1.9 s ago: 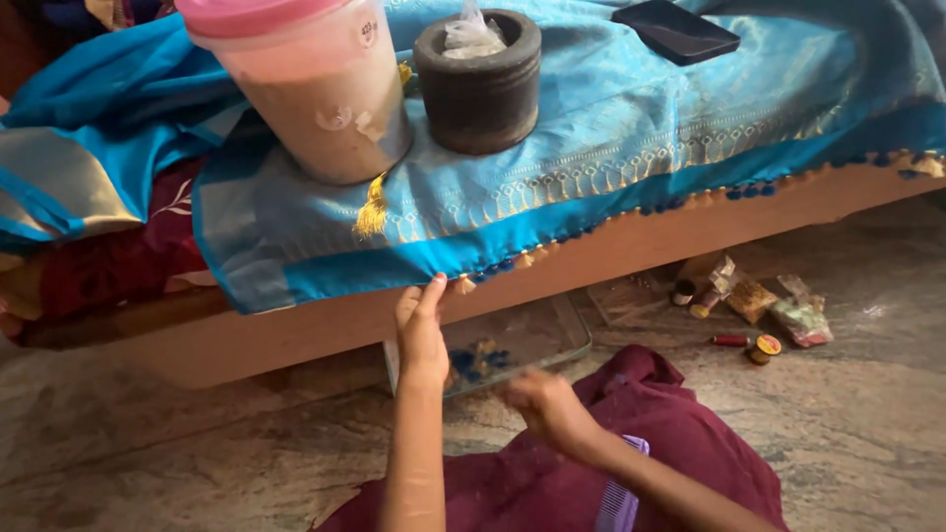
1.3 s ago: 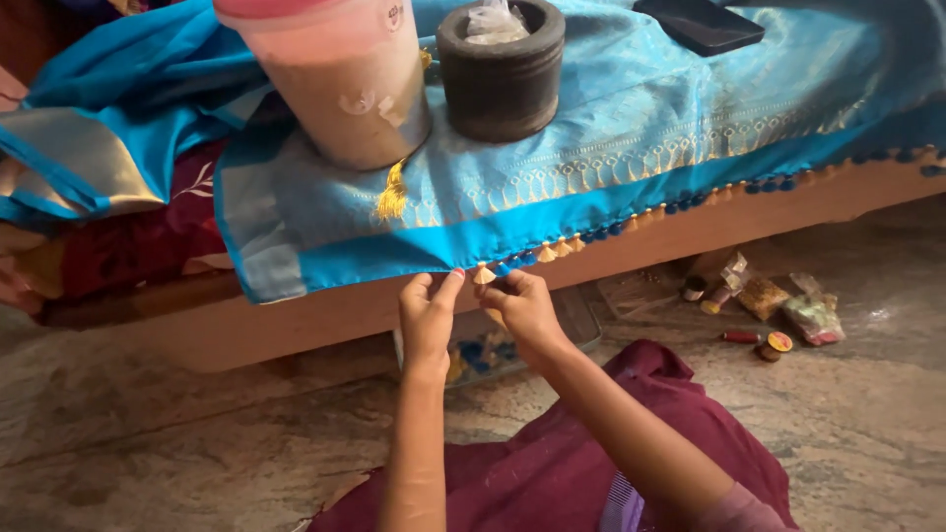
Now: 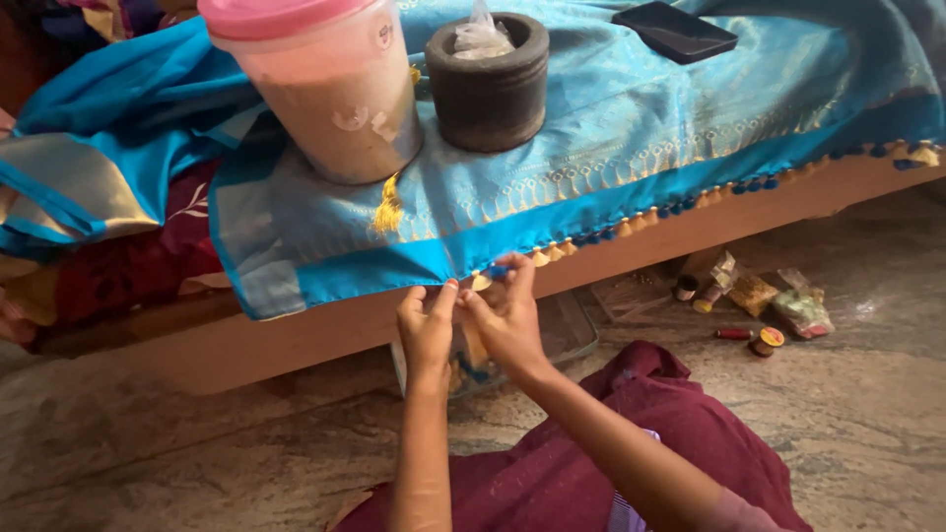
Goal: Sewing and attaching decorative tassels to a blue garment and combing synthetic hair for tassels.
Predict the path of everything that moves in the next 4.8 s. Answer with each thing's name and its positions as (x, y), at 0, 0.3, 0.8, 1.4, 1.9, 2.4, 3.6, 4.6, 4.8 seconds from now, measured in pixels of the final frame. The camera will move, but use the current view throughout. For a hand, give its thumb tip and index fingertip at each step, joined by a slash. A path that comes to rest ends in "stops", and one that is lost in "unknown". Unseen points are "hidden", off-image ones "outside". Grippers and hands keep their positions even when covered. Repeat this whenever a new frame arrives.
golden thread tassel bundle: (473, 340) (456, 368) (465, 332) (479, 316) (486, 311) (475, 311) (484, 323) (465, 305) (468, 309)
left hand: (451, 282)/(454, 288) (438, 283)/(450, 275) (433, 259)/(459, 274) (469, 291)/(466, 273) (462, 292)/(475, 286) (454, 303)/(477, 289) (470, 288)/(459, 293) (462, 288)/(467, 306) (459, 285)/(467, 286)
right hand: (469, 291)/(492, 268) (453, 286)/(447, 274) (459, 280)/(445, 284) (474, 280)/(470, 271) (467, 258)/(466, 253) (481, 204)/(480, 202) (518, 373)/(511, 372) (468, 309)/(456, 314) (476, 312)/(469, 313)

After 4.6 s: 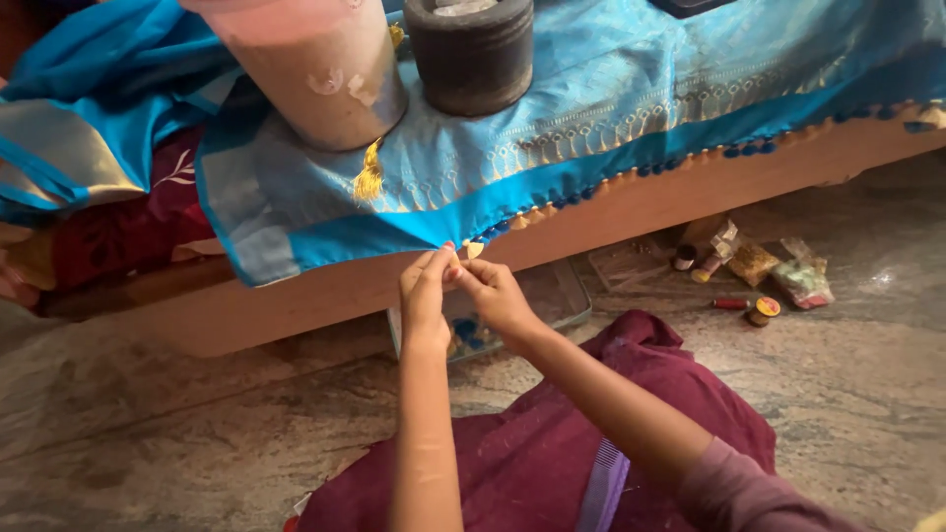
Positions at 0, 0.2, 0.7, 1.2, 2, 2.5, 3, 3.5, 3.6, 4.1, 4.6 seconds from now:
purple plastic comb: (606, 485) (606, 485) (632, 458) (543, 325) (530, 251) (525, 271) (559, 264) (610, 419) (570, 452) stops
left hand: (448, 248)/(453, 266) (445, 245)/(453, 246) (443, 242)/(456, 247) (445, 249)/(458, 248) (454, 240)/(467, 241) (454, 238)/(464, 238) (458, 247)/(464, 255) (463, 246)/(477, 252) (464, 252)/(477, 249) (465, 264)/(466, 260) (466, 249)/(479, 250)
right hand: (454, 269)/(443, 275) (463, 272)/(456, 274) (619, 490)/(618, 483) (564, 321)/(540, 297) (523, 263)/(504, 253) (546, 286)/(540, 264) (514, 258)/(496, 262) (575, 399)/(570, 400) (568, 407)/(558, 404) (462, 252)/(456, 268) (470, 267)/(459, 275)

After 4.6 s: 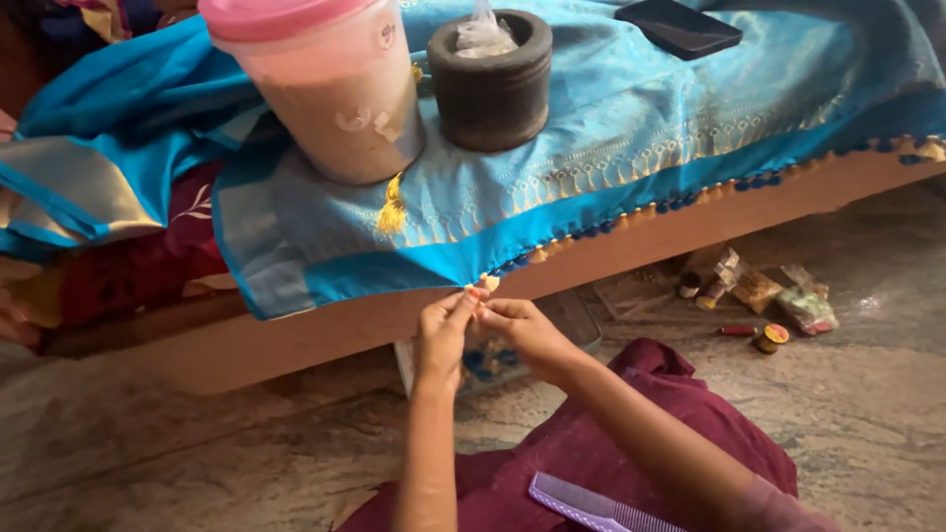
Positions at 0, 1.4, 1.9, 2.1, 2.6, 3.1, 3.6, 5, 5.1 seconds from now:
golden thread tassel bundle: (475, 303) (465, 302) (456, 306) (457, 309) (456, 300) (454, 309) (452, 306) (462, 307) (463, 309)
left hand: (473, 293)/(486, 293) (461, 292)/(470, 295) (453, 291)/(458, 293) (449, 293)/(457, 293) (450, 282)/(459, 286) (448, 287)/(455, 290) (447, 284)/(456, 287) (465, 303)/(469, 303) (466, 305)/(471, 304)
right hand: (478, 312)/(467, 319) (467, 362)/(443, 351) unknown

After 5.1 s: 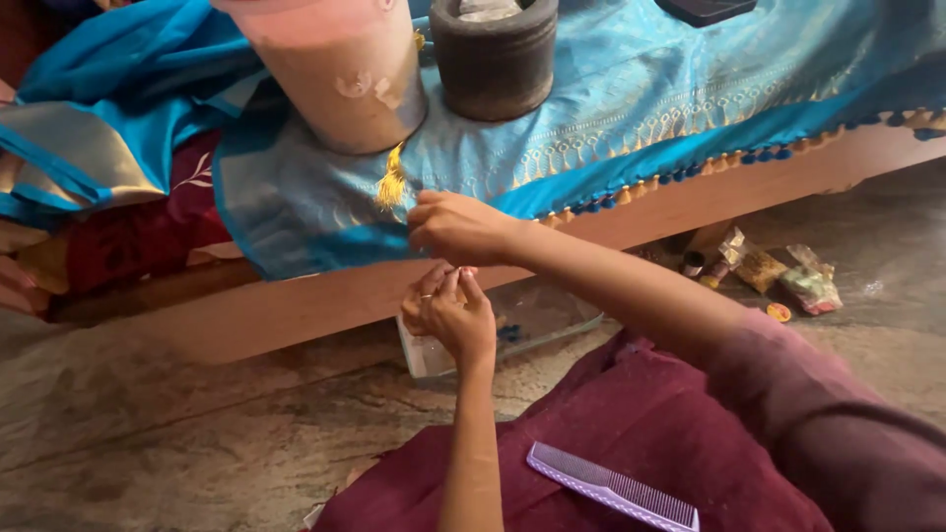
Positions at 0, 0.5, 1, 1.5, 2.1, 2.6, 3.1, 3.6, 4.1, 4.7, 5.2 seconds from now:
right hand: (441, 261)/(438, 255) (475, 268)/(464, 258) (483, 259)/(472, 250) (457, 258)/(453, 252) (496, 258)/(493, 252) (445, 255)/(447, 252) (472, 249)/(465, 244) (485, 256)/(471, 252) (473, 262)/(465, 255) (483, 279)/(474, 270) (482, 265)/(480, 261)

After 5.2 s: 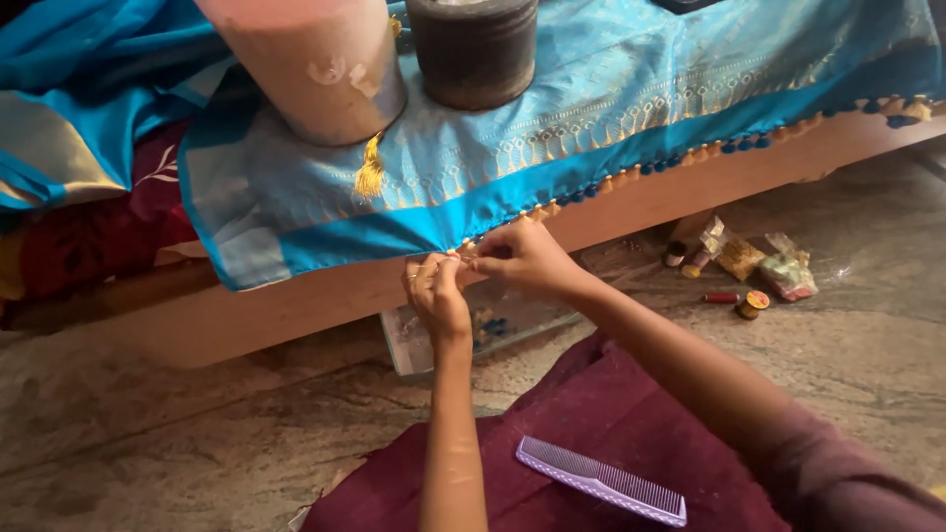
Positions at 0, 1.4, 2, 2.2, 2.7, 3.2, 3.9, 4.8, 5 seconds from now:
left hand: (451, 258)/(461, 266) (436, 245)/(435, 247) (446, 256)/(441, 254) (445, 252)/(444, 253) (436, 246)/(431, 252) (428, 244)/(429, 254) (458, 247)/(456, 244) (443, 243)/(443, 244) (448, 238)/(446, 241)
right hand: (477, 262)/(474, 258) (461, 246)/(460, 247) (457, 255)/(453, 249) (454, 261)/(456, 249) (469, 252)/(473, 253) (474, 244)/(472, 249) (474, 241)/(471, 233) (464, 248)/(463, 243) (474, 234)/(474, 235)

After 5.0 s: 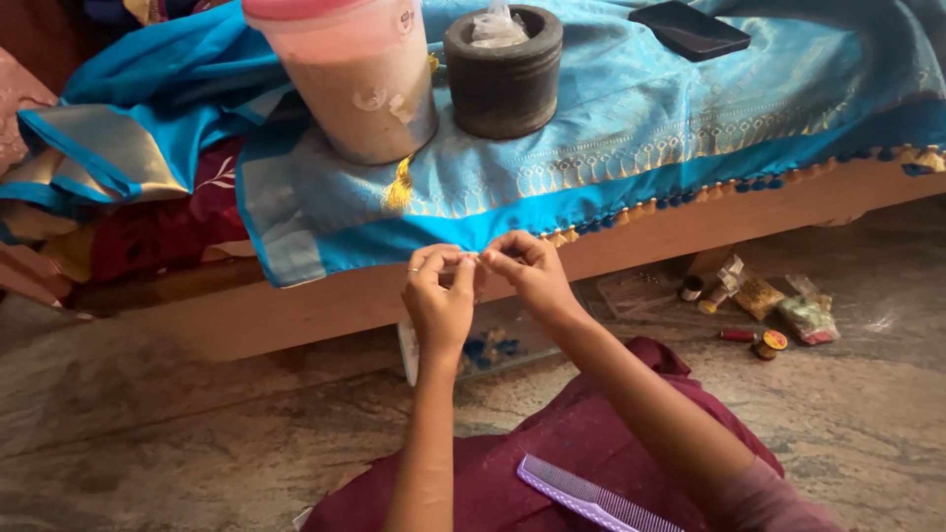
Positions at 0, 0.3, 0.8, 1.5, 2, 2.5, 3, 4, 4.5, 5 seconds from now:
golden thread tassel bundle: (480, 276) (482, 272) (489, 283) (460, 270) (469, 289) (460, 279) (456, 282) (456, 284) (471, 297) (464, 300)
black-handled metal scissors: hidden hidden hidden hidden hidden (616, 487) (555, 341) (587, 358) (606, 321) (591, 286)
left hand: (465, 255)/(463, 257) (455, 246)/(459, 248) (470, 244)/(478, 275) (461, 270)/(443, 255) (453, 270)/(452, 275) (442, 277)/(445, 276) (442, 279)/(444, 279) (441, 277)/(440, 266) (462, 277)/(475, 285) (464, 293)/(480, 293)
right hand: (490, 253)/(490, 254) (504, 235)/(504, 238) (492, 242)/(492, 246) (590, 473)/(582, 467) outside (656, 516)/(645, 498) (584, 373)/(594, 383) (616, 396)/(634, 404) (643, 367)/(660, 358) (635, 337)/(655, 297)

